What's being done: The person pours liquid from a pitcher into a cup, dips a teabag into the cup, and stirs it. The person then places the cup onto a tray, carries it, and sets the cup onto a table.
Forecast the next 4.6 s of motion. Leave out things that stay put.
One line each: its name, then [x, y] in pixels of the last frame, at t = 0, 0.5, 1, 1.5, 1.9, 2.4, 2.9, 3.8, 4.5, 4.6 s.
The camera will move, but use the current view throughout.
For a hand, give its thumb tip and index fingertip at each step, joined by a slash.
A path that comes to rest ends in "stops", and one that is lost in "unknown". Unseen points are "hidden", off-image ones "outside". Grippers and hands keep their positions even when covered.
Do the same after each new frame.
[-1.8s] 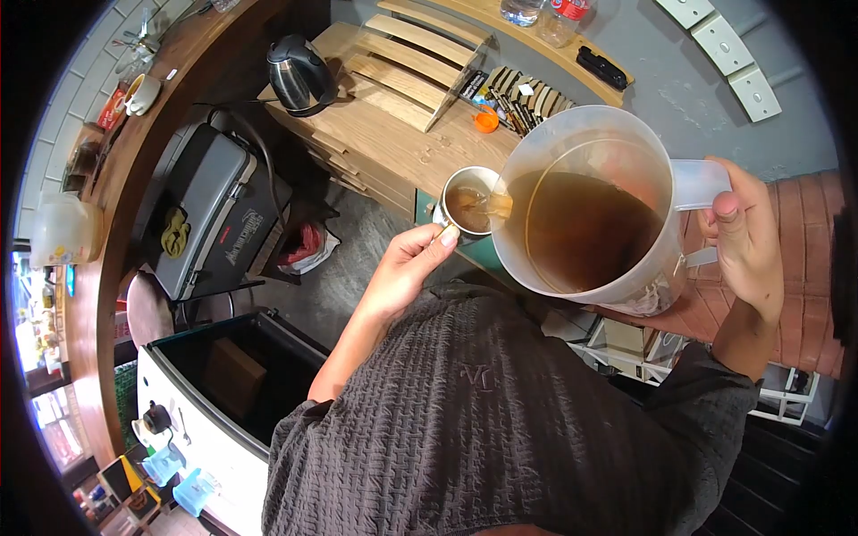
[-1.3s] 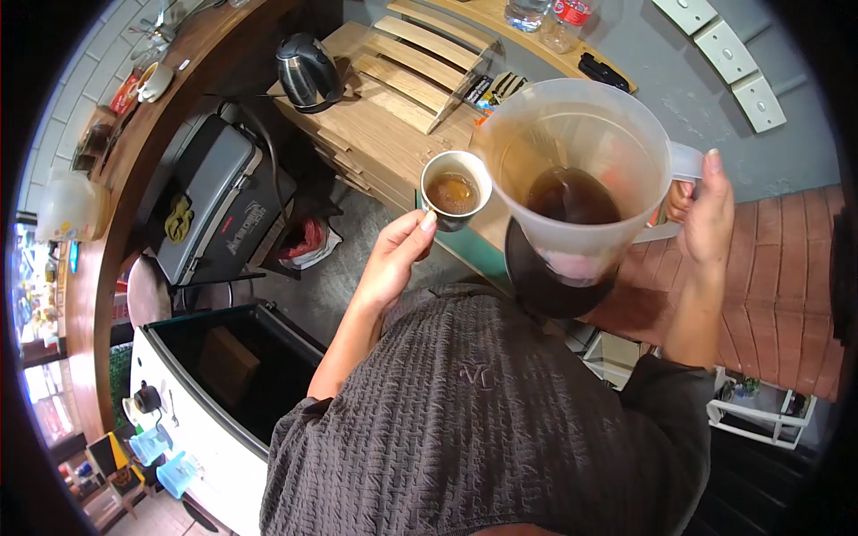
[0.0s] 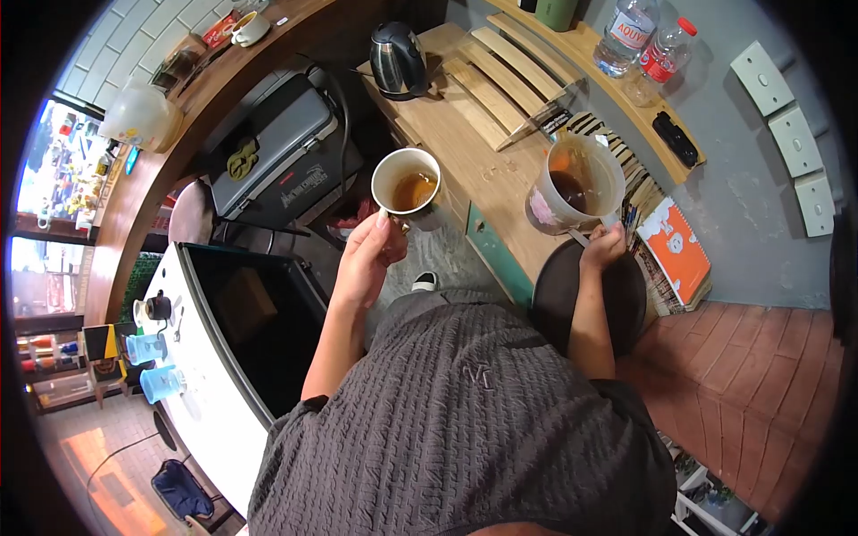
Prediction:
white mug with gold handle: [408, 188] [366, 184] [253, 136] [212, 83] [208, 58] [202, 62] stops
teabag on a string: hidden hidden hidden hidden hidden [251, 24] [224, 18] [185, 63] [174, 63] [176, 63]
left hand: [381, 215]/[389, 239] [334, 211]/[345, 239] [225, 157]/[232, 177] [195, 101]/[202, 106] [196, 75]/[202, 81] [191, 75]/[196, 82] [192, 76]/[198, 82] [182, 81]/[199, 82] stops
right hand: [618, 223]/[604, 230] [541, 188]/[556, 175] [255, 174]/[271, 119] [214, 108]/[223, 70] [213, 66]/[217, 36] [267, 16]/[270, 17] outside [181, 40]/[182, 47] [173, 39]/[170, 48] [174, 41]/[171, 51]

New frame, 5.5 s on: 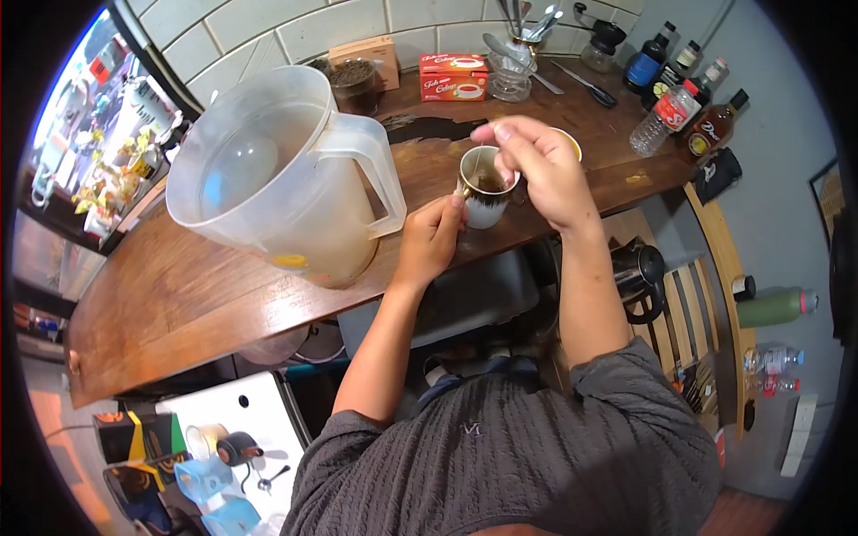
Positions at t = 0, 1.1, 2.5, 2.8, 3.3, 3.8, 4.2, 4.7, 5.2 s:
teabag on a string: [483, 177] [496, 177] [501, 179] [507, 176] [500, 182] [493, 177] stops
right hand: [502, 128]/[478, 136] [506, 106]/[482, 115] [524, 108]/[499, 114] [530, 111]/[507, 112] [519, 119]/[493, 127] [511, 108]/[487, 119] [495, 126]/[481, 126] [503, 124]/[489, 125] [505, 131]/[490, 129]

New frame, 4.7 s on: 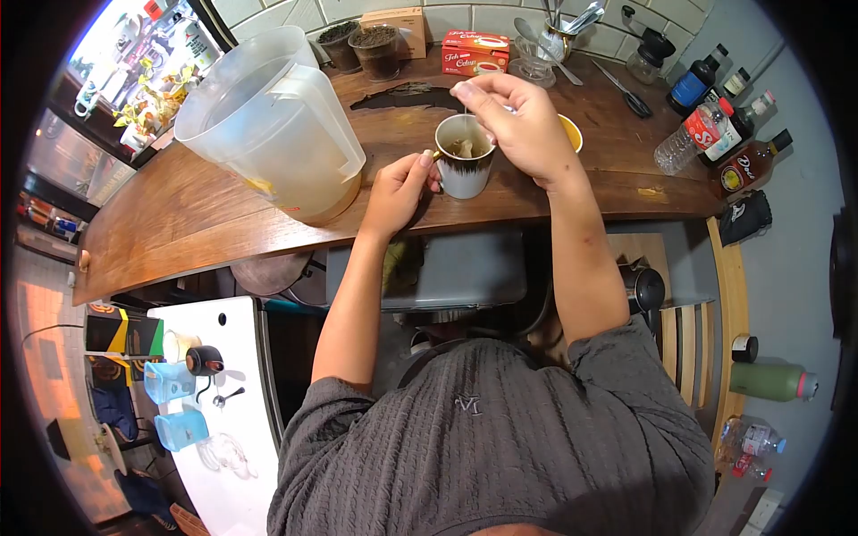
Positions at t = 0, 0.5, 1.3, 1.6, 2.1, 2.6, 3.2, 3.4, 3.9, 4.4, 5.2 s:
white mug with gold handle: [464, 157] [464, 157] [465, 157] [465, 158] [464, 158] [464, 156] [464, 155] [464, 155] [465, 154] [466, 150] [415, 252]
teabag on a string: [465, 147] [463, 145] [471, 127] [464, 122] [475, 116] [487, 111] [563, 144] [563, 142] [558, 142] [558, 142] hidden
left hand: [427, 156]/[435, 180] [427, 156]/[434, 180] [427, 157]/[434, 181] [427, 156]/[435, 180] [428, 157]/[435, 181] [427, 157]/[434, 181] [427, 158]/[434, 180] [428, 157]/[435, 181] [430, 159]/[436, 182] [429, 161]/[434, 180] [385, 297]/[405, 301]
right hand: [465, 86]/[458, 88] [459, 91]/[453, 91] [474, 30]/[468, 41] [475, 27]/[464, 44] [488, 33]/[464, 44] [535, 8]/[518, 18] [603, 118]/[595, 121] [599, 180]/[599, 183] [550, 180]/[580, 158] [448, 188]/[488, 140] [422, 298]/[432, 215]

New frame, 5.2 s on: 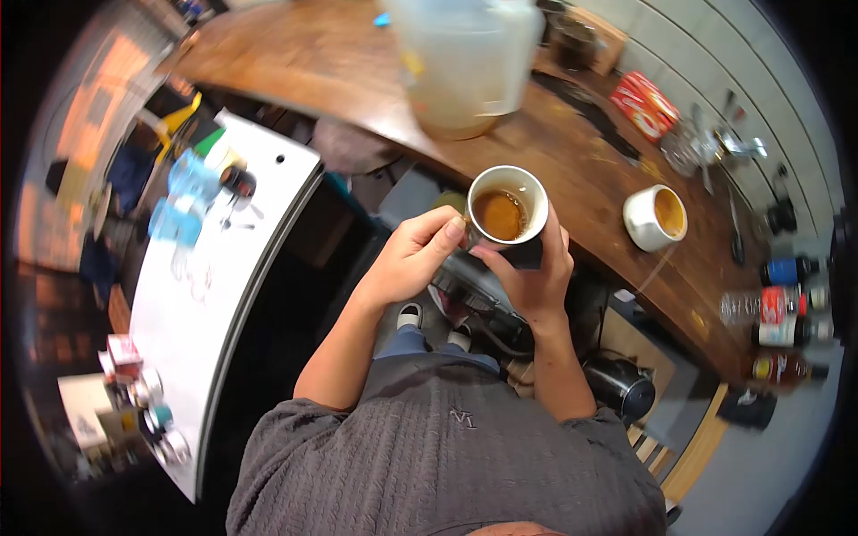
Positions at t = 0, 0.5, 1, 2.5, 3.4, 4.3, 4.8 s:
white mug with gold handle: [505, 209] [258, 304] [186, 366] [173, 343] stops
metal teaspoon: [236, 224] [236, 224] [236, 224] [151, 282] [156, 349] hidden hidden
left hand: [457, 224]/[466, 243] [246, 334]/[265, 346] [187, 386]/[197, 392] [173, 359]/[181, 362] [175, 373]/[179, 370] stops
right hand: [479, 252]/[541, 192] [278, 336]/[261, 274] [239, 286]/[245, 265] [154, 271]/[155, 268] [156, 348]/[155, 345] stops

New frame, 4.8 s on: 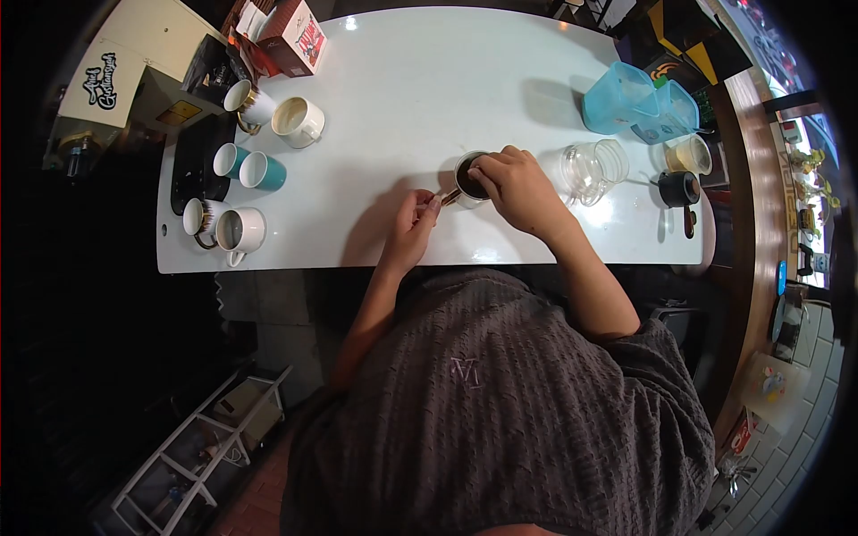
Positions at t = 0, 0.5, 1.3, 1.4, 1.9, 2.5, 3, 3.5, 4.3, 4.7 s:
metal teaspoon: hidden [479, 171] [480, 167] [480, 167] [483, 168] [484, 168] [485, 168] [498, 185] [650, 212] [648, 203]
left hand: [435, 203]/[438, 203] [438, 199]/[437, 199] [438, 198]/[439, 199] [438, 198]/[439, 198] [437, 197]/[440, 196] [436, 195]/[439, 195] [436, 195]/[439, 195] [442, 193]/[447, 197] [457, 193]/[462, 202] [454, 193]/[460, 196]
right hand: [478, 179]/[482, 176] [483, 173]/[486, 171] [489, 170]/[492, 168] [485, 176]/[485, 173] [488, 174]/[491, 172] [487, 174]/[487, 169] [492, 177]/[491, 170] [514, 219]/[514, 206] [653, 243]/[654, 237] [654, 231]/[652, 229]

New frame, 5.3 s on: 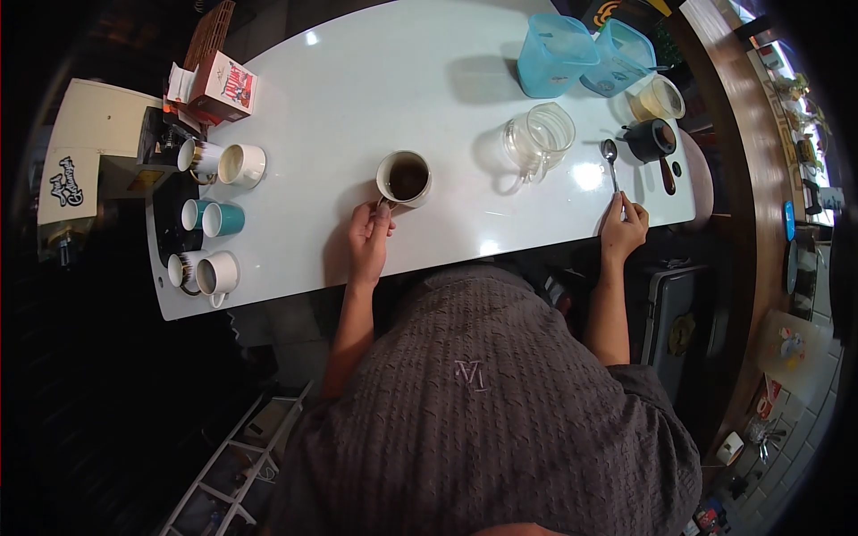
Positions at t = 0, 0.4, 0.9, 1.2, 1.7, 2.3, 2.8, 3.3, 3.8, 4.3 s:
white mug with gold handle: [404, 180] [407, 179] [412, 179] [401, 170] [343, 130] [334, 124] [334, 124] [334, 124] hidden hidden
left hand: [382, 208]/[388, 205] [385, 209]/[391, 205] [381, 211]/[390, 207] [366, 202]/[376, 197] [303, 156]/[321, 151] [279, 235]/[296, 227] [343, 404]/[327, 399] [395, 525]/[384, 523] outside outside
right hand: [618, 197]/[623, 194] [616, 201]/[623, 197] [414, 211]/[432, 158] [388, 203]/[399, 152] [330, 162]/[343, 110] [340, 164]/[362, 114] [341, 278]/[328, 270] [316, 441]/[301, 430] [373, 493]/[361, 486] [383, 488]/[379, 477]

